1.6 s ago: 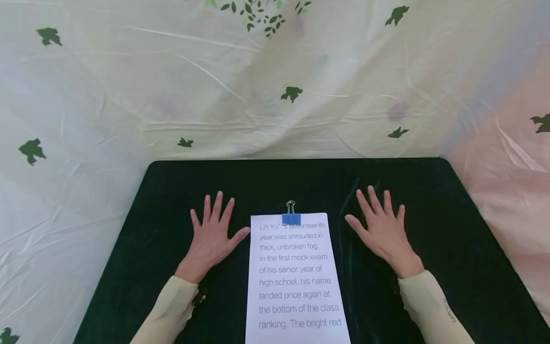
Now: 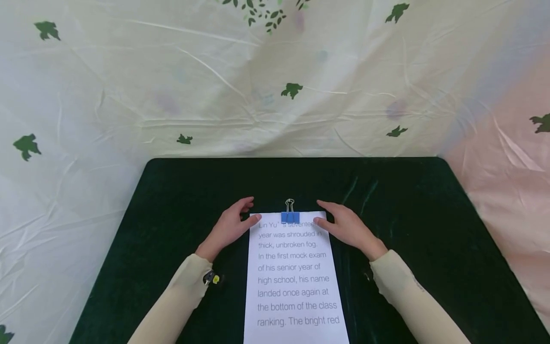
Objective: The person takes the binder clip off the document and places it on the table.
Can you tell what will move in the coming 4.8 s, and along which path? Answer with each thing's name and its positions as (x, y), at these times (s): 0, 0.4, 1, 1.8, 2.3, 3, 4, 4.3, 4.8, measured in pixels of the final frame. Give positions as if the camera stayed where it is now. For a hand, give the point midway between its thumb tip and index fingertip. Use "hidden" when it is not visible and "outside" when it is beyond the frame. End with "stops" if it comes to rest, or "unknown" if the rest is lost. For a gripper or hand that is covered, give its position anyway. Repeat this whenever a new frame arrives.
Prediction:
blue binder clip: (290, 216) (290, 216) (290, 216) (292, 216) (293, 214) (298, 211) (303, 213) stops
left hand: (257, 207) (257, 208) (259, 217) (260, 219) (261, 217) (264, 215) stops
right hand: (317, 211) (317, 212) (314, 215) (316, 218) (319, 216) (326, 214) (317, 198) (310, 197) (304, 198)

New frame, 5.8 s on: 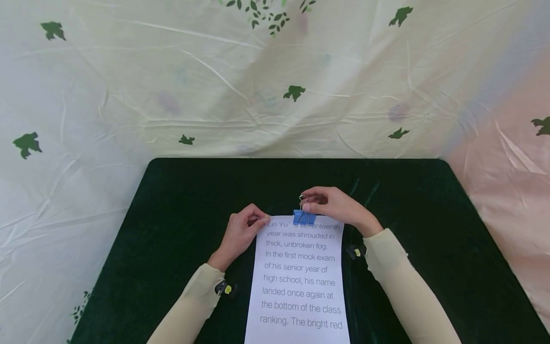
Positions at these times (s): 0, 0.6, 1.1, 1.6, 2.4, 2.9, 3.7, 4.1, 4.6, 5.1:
blue binder clip: (304, 216) (304, 216) (304, 214) (303, 212) (307, 204) (313, 203) (330, 206) (341, 212) (350, 220) (353, 232)
right hand: (303, 202) (303, 204) (303, 203) (303, 202) (312, 194) (320, 193) (337, 194) (350, 199) (357, 208) (357, 219)

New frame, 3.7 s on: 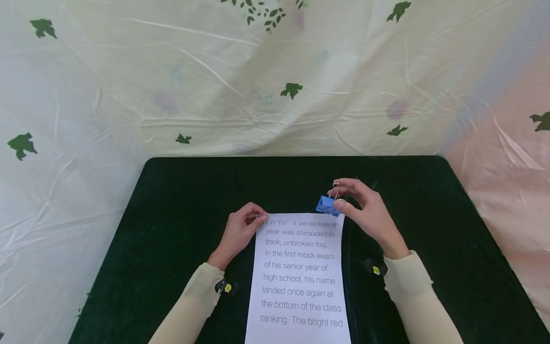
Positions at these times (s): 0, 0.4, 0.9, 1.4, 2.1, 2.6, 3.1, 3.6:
blue binder clip: (328, 204) (340, 210) (348, 218) (352, 230) (351, 235) stops
right hand: (336, 192) (348, 197) (355, 206) (356, 217) (351, 221) stops

